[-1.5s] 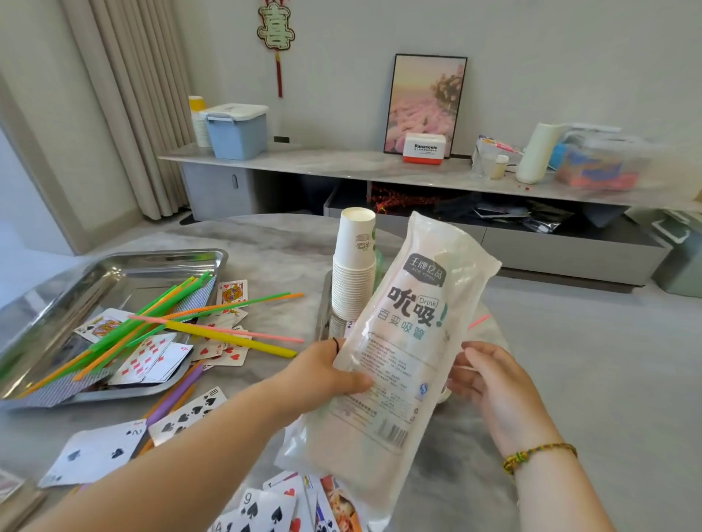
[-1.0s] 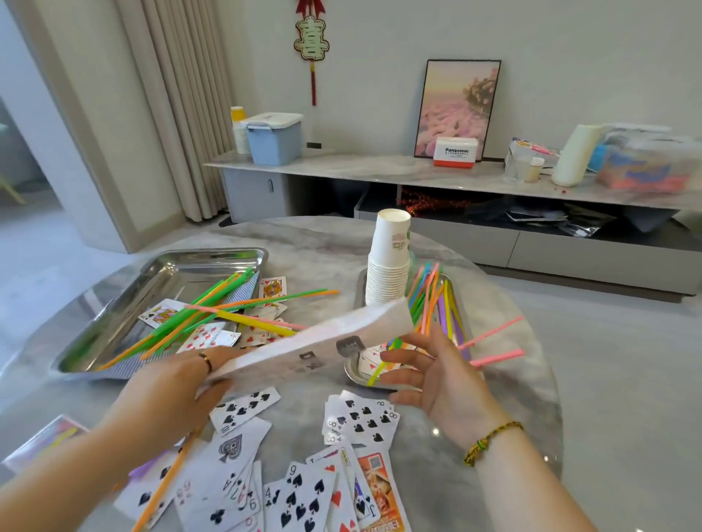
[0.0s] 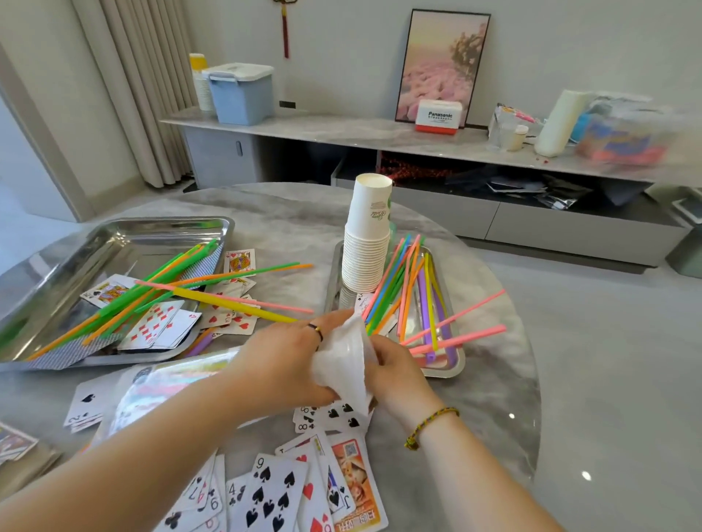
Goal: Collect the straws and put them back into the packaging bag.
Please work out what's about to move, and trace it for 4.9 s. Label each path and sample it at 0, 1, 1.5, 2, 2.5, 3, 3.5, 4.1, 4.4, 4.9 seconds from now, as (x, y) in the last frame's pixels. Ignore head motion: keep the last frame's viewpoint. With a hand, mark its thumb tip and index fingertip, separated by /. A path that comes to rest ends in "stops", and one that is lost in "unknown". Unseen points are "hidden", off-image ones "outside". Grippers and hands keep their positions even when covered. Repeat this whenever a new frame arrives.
plastic straw packaging bag: (208, 384) (158, 410) stops
large bunch of multicolored straws: (411, 296) (418, 293) (428, 309) (431, 309) (428, 303) (428, 292) (490, 276) (523, 281) (554, 278) (509, 267)
left hand: (350, 383)/(360, 291) (406, 312)/(378, 288) (416, 330)/(409, 305) (450, 308)/(414, 286) (434, 310)/(412, 290) (430, 302)/(423, 300) (467, 351)/(463, 347) (474, 400)/(470, 376) (453, 421)/(446, 381) (438, 421)/(428, 383)
right hand: (347, 356)/(343, 363) (447, 337)/(445, 329) (442, 338)/(439, 317) (436, 344)/(427, 316) (462, 341)/(465, 328) (463, 338)/(467, 325) (481, 276)/(470, 241) (478, 264)/(489, 255) (509, 257)/(525, 251) (448, 265)/(467, 249)

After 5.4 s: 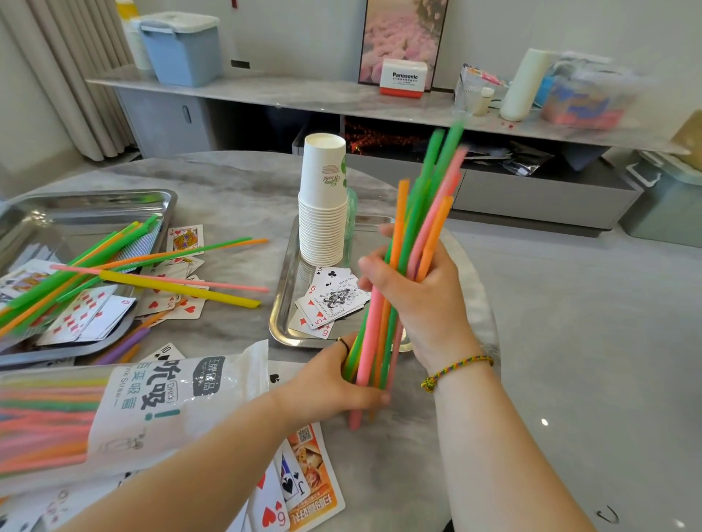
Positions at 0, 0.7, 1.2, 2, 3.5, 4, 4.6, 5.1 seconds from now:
plastic straw packaging bag: (97, 417) (97, 417) (97, 417) (97, 417) (113, 386) (68, 400) (57, 400) (59, 414)
large bunch of multicolored straws: (404, 274) (389, 287) (404, 283) (381, 262) (270, 202) hidden hidden outside
left hand: (391, 406)/(385, 359) (377, 402)/(374, 370) (378, 393)/(366, 385) (335, 378)/(328, 374) outside unknown
right hand: (356, 261)/(373, 238) (348, 275)/(358, 271) (373, 279)/(371, 255) (317, 300)/(321, 293) (170, 184)/(156, 203) unknown

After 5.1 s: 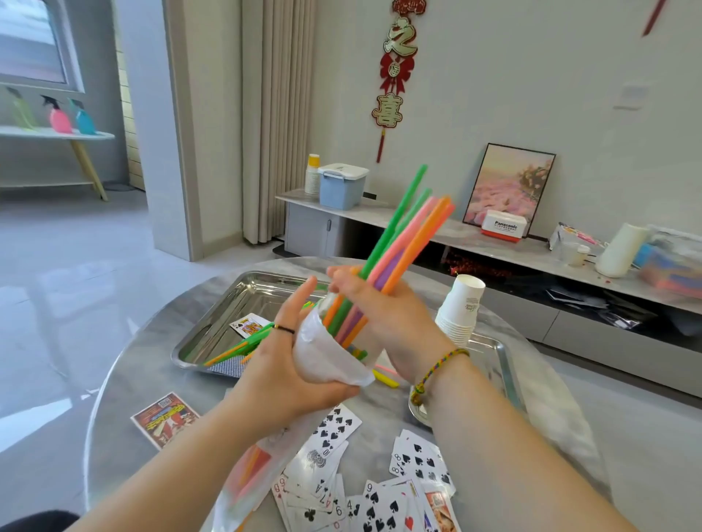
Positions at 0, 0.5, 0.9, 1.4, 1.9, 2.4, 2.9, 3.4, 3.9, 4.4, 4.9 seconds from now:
plastic straw packaging bag: (285, 422) (271, 420) (279, 405) (283, 395) (253, 357) (219, 379) (229, 381) (256, 398) (289, 405) (300, 421) (294, 421)
large bunch of multicolored straws: (373, 280) (334, 331) (331, 343) (325, 350) hidden hidden hidden hidden hidden hidden hidden
single orange straw: (254, 499) (254, 499) (254, 499) (254, 499) (254, 499) (268, 487) (300, 462) (449, 354) (373, 378) (361, 394) hidden
left hand: (360, 399)/(322, 279) (340, 387)/(308, 279) (339, 395)/(310, 285) (339, 398)/(312, 297) (303, 371)/(288, 270) (276, 413)/(267, 313) (281, 409)/(278, 310) (309, 427)/(307, 318) (335, 447)/(332, 330) (351, 456)/(351, 344) (338, 450)/(340, 348)
right hand: (327, 273)/(325, 290) (358, 261)/(364, 272) (335, 310)/(310, 317) (356, 359)/(328, 361) (310, 447)/(308, 453) (260, 483)/(273, 479) (299, 452)/(310, 460) (428, 336)/(431, 351) (395, 335)/(402, 337) (340, 390)/(347, 388) (361, 394)/(354, 400)

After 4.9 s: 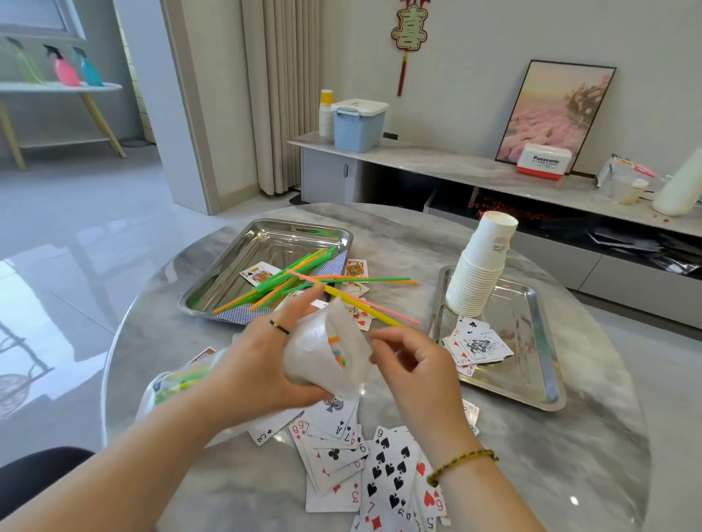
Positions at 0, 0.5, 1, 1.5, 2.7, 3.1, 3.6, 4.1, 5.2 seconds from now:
plastic straw packaging bag: (274, 371) (216, 341) (207, 342) (201, 346) (202, 359) (225, 370) (238, 375) stops
small bunch of yellow, purple, pink, orange and green straws: (362, 305) (362, 305) (321, 368) (384, 300) (381, 256) (432, 276) (482, 326) (559, 327) (519, 337)
left hand: (339, 400)/(337, 290) (254, 325)/(236, 253) (253, 317)/(238, 259) (251, 313)/(239, 264) (266, 339)/(256, 274) (290, 373)/(296, 300) (451, 416)/(445, 381) (529, 408)/(532, 407) (485, 406)/(490, 406)
right hand: (366, 342)/(354, 348) (324, 363)/(303, 355) (304, 361)/(304, 357) (356, 299)/(359, 286) (363, 249)/(366, 258) (392, 268)/(386, 274) (425, 332)/(433, 353) (518, 325)/(528, 344) (473, 333)/(491, 342)

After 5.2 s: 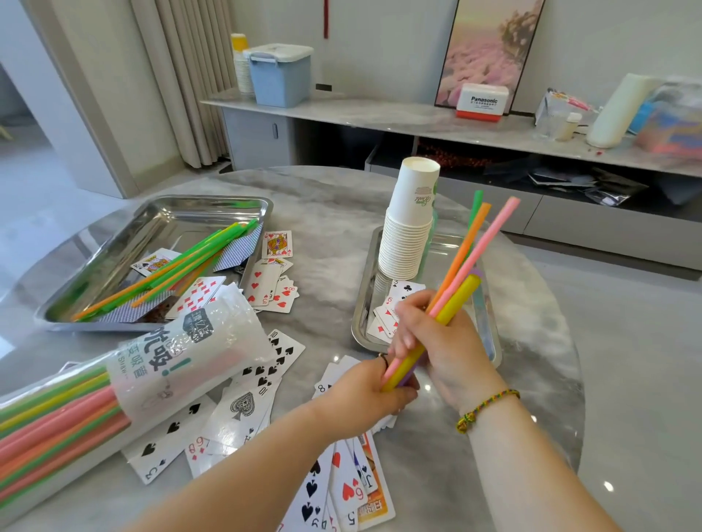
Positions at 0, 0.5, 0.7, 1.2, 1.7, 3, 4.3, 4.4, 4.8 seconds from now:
plastic straw packaging bag: (110, 395) (110, 395) (110, 395) (117, 390) (187, 333) (259, 380) (236, 389) stops
small bunch of yellow, purple, pink, orange and green straws: (444, 302) (457, 293) (479, 294) (458, 305) (478, 290) (546, 251) (504, 267) (455, 273) (411, 295)
left hand: (412, 384)/(413, 387) (385, 402)/(383, 375) (310, 345)/(299, 289) (251, 356)/(220, 284) (279, 352)/(262, 277) (323, 432)/(339, 301) (328, 284)/(339, 312) (317, 269)/(326, 290) (303, 267)/(311, 285)
right hand: (387, 307)/(401, 317) (395, 299)/(396, 297) (422, 291)/(427, 288) (405, 300)/(403, 301) (437, 262)/(432, 301) (493, 199)/(469, 267) (373, 249)/(348, 261) (345, 266)/(334, 265) (451, 230)/(434, 251)

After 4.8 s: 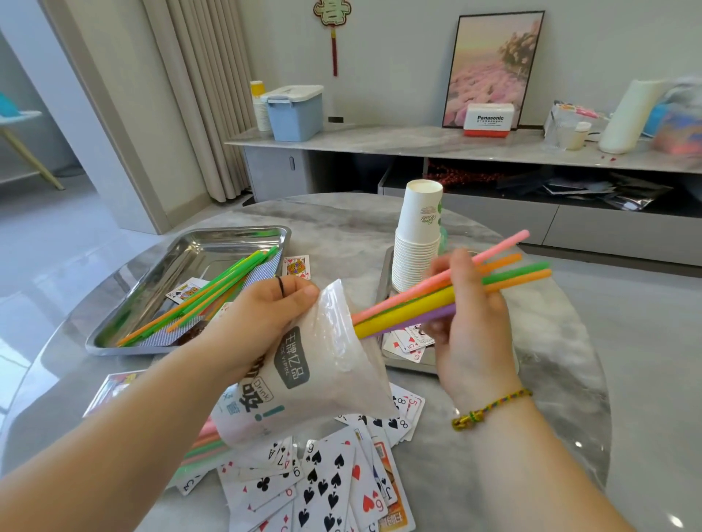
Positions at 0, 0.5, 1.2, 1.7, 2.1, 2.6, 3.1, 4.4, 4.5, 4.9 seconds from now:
plastic straw packaging bag: (258, 395) (254, 394) (250, 396) (213, 412) (253, 440) (248, 446) (259, 431) stops
small bunch of yellow, purple, pink, orange and green straws: (411, 307) (373, 319) hidden hidden hidden hidden hidden hidden hidden hidden
bunch of mostly green and orange straws: (206, 294) (206, 294) (206, 294) (206, 294) (206, 294) (206, 294) (196, 296) (226, 241) (214, 215) (353, 180)
left hand: (315, 287)/(321, 303) (306, 281)/(319, 301) (308, 288)/(317, 309) (276, 284)/(282, 300) (273, 399)/(265, 329) (217, 470)/(225, 375) (171, 361)/(153, 319) (173, 354)/(155, 325) (173, 353)/(158, 325) (209, 377)/(215, 340)
right hand: (443, 246)/(429, 265) (413, 257)/(413, 280) (334, 333)/(330, 341) (313, 350)/(309, 351) (350, 341)/(355, 371) (303, 344)/(305, 321) (218, 293)/(185, 276) (222, 240)/(213, 234) (219, 225)/(213, 219) (332, 173)/(312, 170)

